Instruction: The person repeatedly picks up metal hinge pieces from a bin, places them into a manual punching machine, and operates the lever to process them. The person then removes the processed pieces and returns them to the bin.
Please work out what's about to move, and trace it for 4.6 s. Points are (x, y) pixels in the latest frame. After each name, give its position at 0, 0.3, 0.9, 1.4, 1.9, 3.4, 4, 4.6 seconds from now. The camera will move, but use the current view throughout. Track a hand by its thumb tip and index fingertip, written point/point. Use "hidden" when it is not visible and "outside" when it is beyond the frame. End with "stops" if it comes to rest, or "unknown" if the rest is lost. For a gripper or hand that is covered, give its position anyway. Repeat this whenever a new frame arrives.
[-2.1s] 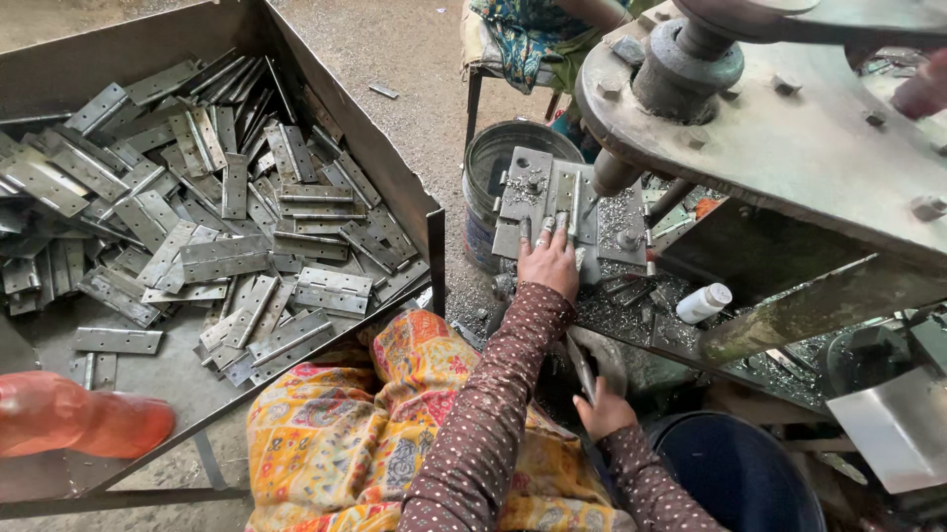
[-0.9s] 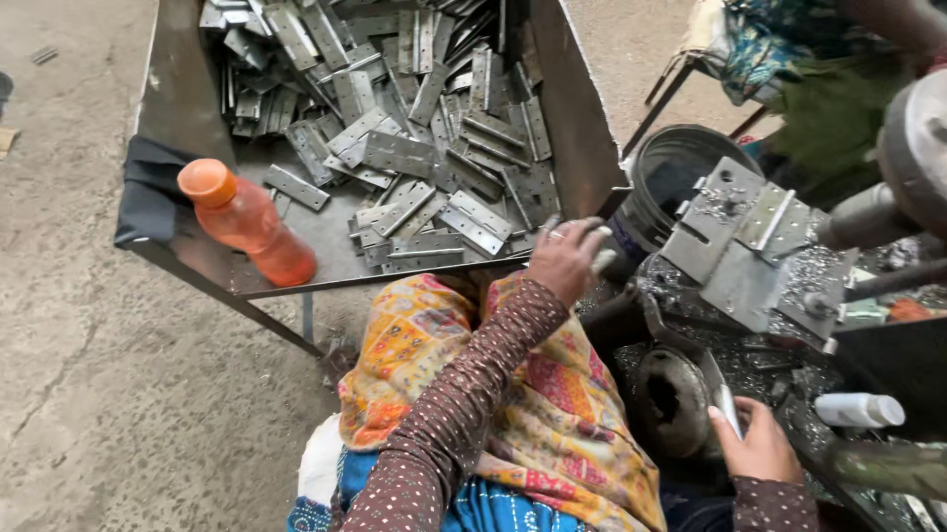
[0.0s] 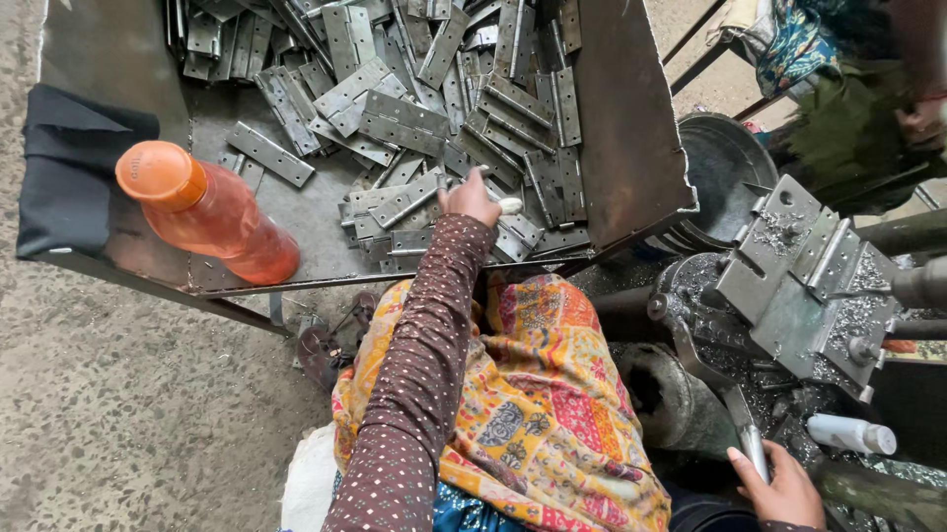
metal machine lever handle: (747, 434) (745, 433) (744, 440) (730, 445) (731, 451) (694, 444) (677, 444) (684, 439)
steel hinge: (513, 232) (518, 230) (542, 228) (649, 274) (848, 362) (824, 356) (815, 327) (836, 300)
left hand: (507, 207)/(480, 172) (490, 197)/(478, 170) (535, 226)/(538, 201) (583, 280)/(618, 252) (799, 408)/(816, 376) (781, 380)/(764, 352) (758, 352)/(760, 337) (778, 335)/(781, 318)
right hand: (736, 451)/(756, 446) (733, 452)/(757, 446) (731, 455)/(755, 449) (717, 460)/(744, 449) (718, 466)/(747, 455) (674, 463)/(708, 456) (662, 465)/(697, 458) (665, 459)/(698, 457)

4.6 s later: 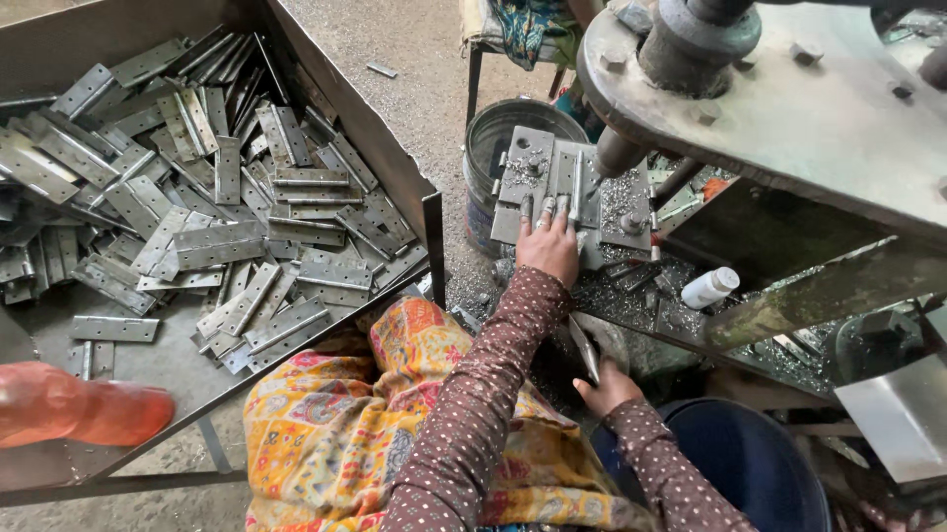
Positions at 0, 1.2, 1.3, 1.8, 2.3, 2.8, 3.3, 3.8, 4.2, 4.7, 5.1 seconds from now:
metal machine lever handle: (584, 352) (606, 349) (608, 352) (610, 353) (592, 351) (598, 331) (585, 349) (585, 347) (590, 343) (595, 335) (591, 347)
steel hinge: (576, 188) (595, 265) (597, 254) (551, 223) (582, 216) (577, 199) (574, 203) (579, 177) (576, 165) stops
left hand: (567, 234)/(567, 220) (590, 287)/(590, 275) (603, 265)/(599, 257) (546, 261)/(532, 228) (575, 258)/(566, 231) (572, 247)/(564, 228) (564, 255)/(561, 240) (571, 243)/(569, 225) (567, 223)/(565, 214) (567, 225)/(564, 213) (564, 220)/(562, 206)
right hand: (577, 377)/(604, 360) (624, 339)/(642, 325) (625, 339)/(642, 327) (622, 346)/(637, 336) (591, 363)/(618, 347) (588, 361)/(615, 342) (578, 374)/(605, 353) (576, 379)/(598, 365) (586, 372)/(610, 362) (583, 364)/(616, 352) (584, 375)/(612, 362)

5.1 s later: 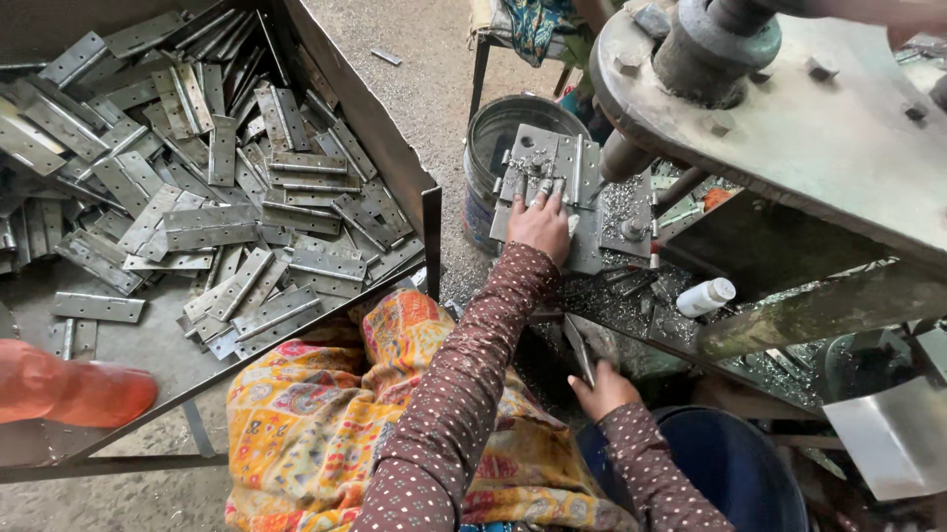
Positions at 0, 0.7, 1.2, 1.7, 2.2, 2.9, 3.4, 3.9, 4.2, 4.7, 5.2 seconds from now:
metal machine lever handle: (579, 352) (594, 331) (624, 319) (600, 330) (585, 345) (580, 341) (586, 348) (578, 341) (569, 353) (583, 332) (574, 353)
steel hinge: (244, 282) (244, 282) (255, 258) (262, 258) (490, 216) (568, 231) (574, 279) (576, 230) (573, 220) (571, 203) (568, 220)
left hand: (561, 225)/(558, 210) (355, 241)/(333, 221) (263, 276)/(232, 251) (257, 266)/(248, 246) (467, 226)/(469, 196) (567, 259)/(575, 236) (583, 320)/(586, 295) (561, 270)/(561, 242) (557, 257)/(556, 243) (560, 241)/(556, 231) (554, 256)/(553, 236)
right hand: (571, 379)/(598, 368) (586, 356)/(611, 345) (607, 344)/(626, 333) (585, 357)/(604, 354) (572, 369)/(599, 359) (567, 367)/(596, 355) (569, 368)/(597, 357) (569, 367)/(599, 346) (565, 372)/(587, 363) (572, 361)/(600, 348) (566, 376)/(595, 359)

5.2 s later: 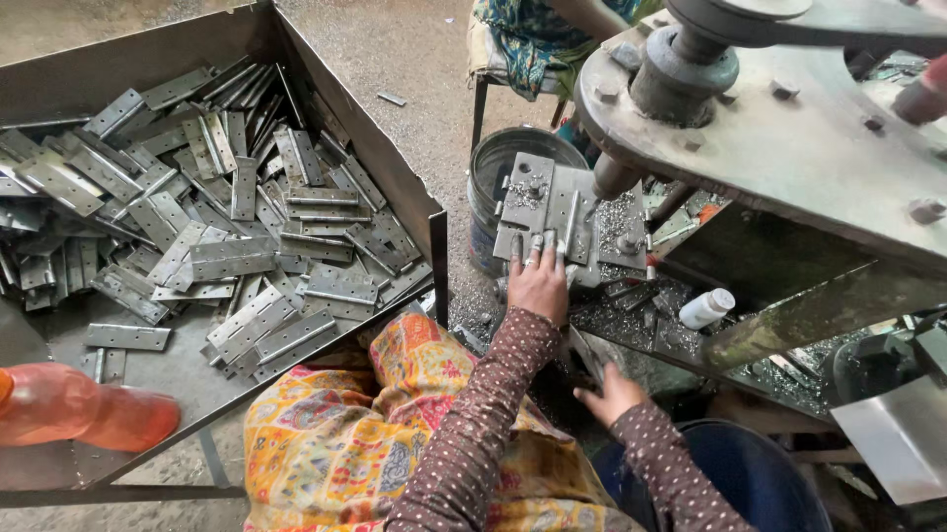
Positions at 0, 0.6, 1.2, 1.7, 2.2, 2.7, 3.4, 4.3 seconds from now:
metal machine lever handle: (586, 359) (581, 355) (582, 355) (598, 347) (602, 356) stops
steel hinge: (570, 225) (573, 199) (571, 178) (571, 188) (573, 210) (577, 222) (598, 273) (546, 232)
left hand: (558, 261)/(555, 242) (560, 246)/(560, 231) (560, 225)/(559, 215) (573, 267)/(555, 227) (562, 275)/(559, 254) (566, 257)/(567, 238) (564, 260)/(563, 247) (551, 268)/(532, 238)
right hand: (580, 383)/(608, 364) (576, 379)/(606, 358) (576, 379)/(605, 367) (609, 338)/(626, 325) (616, 339)/(632, 329) (626, 336)/(641, 325) (638, 339)/(658, 329) (629, 339)/(645, 328)

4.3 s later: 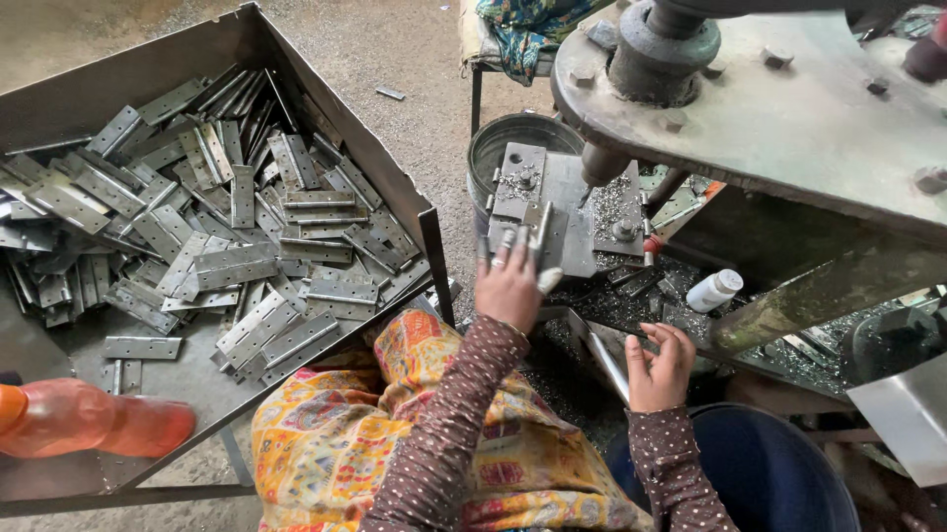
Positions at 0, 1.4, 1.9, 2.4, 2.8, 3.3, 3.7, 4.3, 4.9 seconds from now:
metal machine lever handle: (607, 362) (590, 348) (595, 337) (591, 333) (587, 352) (585, 355) (591, 354) (591, 343) (594, 340)
steel hinge: (542, 232) (565, 206) (565, 212) (562, 216) (565, 203) (568, 196) (571, 203) (564, 176) (565, 174)
left hand: (548, 269)/(527, 239) (555, 252)/(552, 242) (555, 259)/(553, 249) (555, 269)/(551, 251) (550, 251)/(546, 234) (559, 242)/(556, 230) (558, 253)/(557, 247) (556, 234)/(552, 228) (554, 226)/(551, 218)
right hand: (630, 338)/(646, 326) (584, 371)/(612, 355) (583, 366)/(612, 351) (583, 361)/(613, 345) (578, 385)/(601, 374) (581, 382)/(606, 366) (584, 378)/(609, 362) (581, 372)/(608, 354) (583, 373)/(616, 357)

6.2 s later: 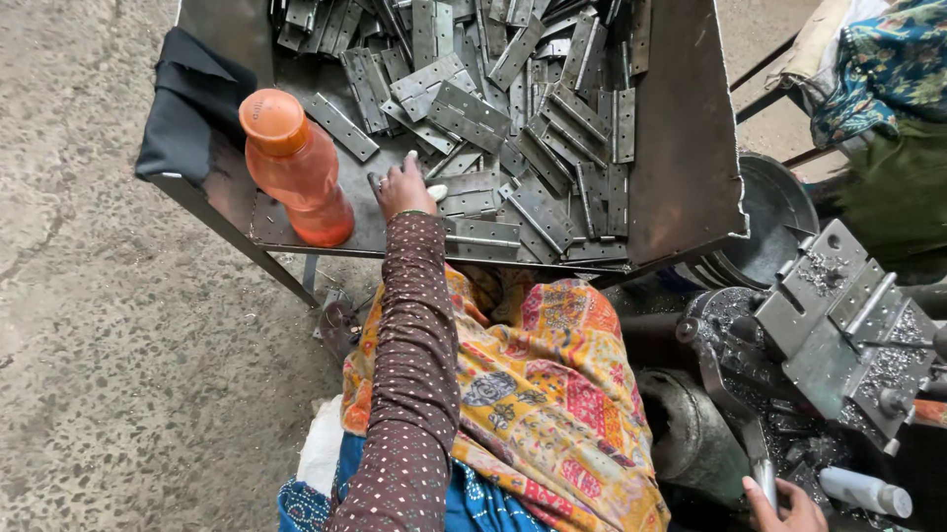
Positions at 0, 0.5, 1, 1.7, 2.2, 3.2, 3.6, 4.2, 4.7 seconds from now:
metal machine lever handle: (761, 465) (744, 471) (743, 478) (689, 461) (718, 457) (720, 461) (680, 460) (697, 459) (753, 475)
steel hinge: (388, 189) (542, 187) (879, 417) (894, 389) (885, 364) (894, 348) (885, 355) (908, 328) (890, 359)
left hand: (426, 189)/(413, 160) (499, 196)/(504, 175) (820, 442)/(841, 431) (805, 384)/(813, 364) (798, 375)/(800, 358) (807, 373)/(810, 356) (802, 376)/(807, 361) (822, 351)/(820, 337) (799, 390)/(797, 371)
right hand: (744, 474)/(774, 477) (730, 486)/(759, 485) (728, 490)/(753, 487) (672, 476)/(698, 479) (696, 473)/(724, 479) (693, 477)/(723, 481) (665, 479)/(691, 483) (675, 479)/(706, 481) (758, 489)/(785, 490)

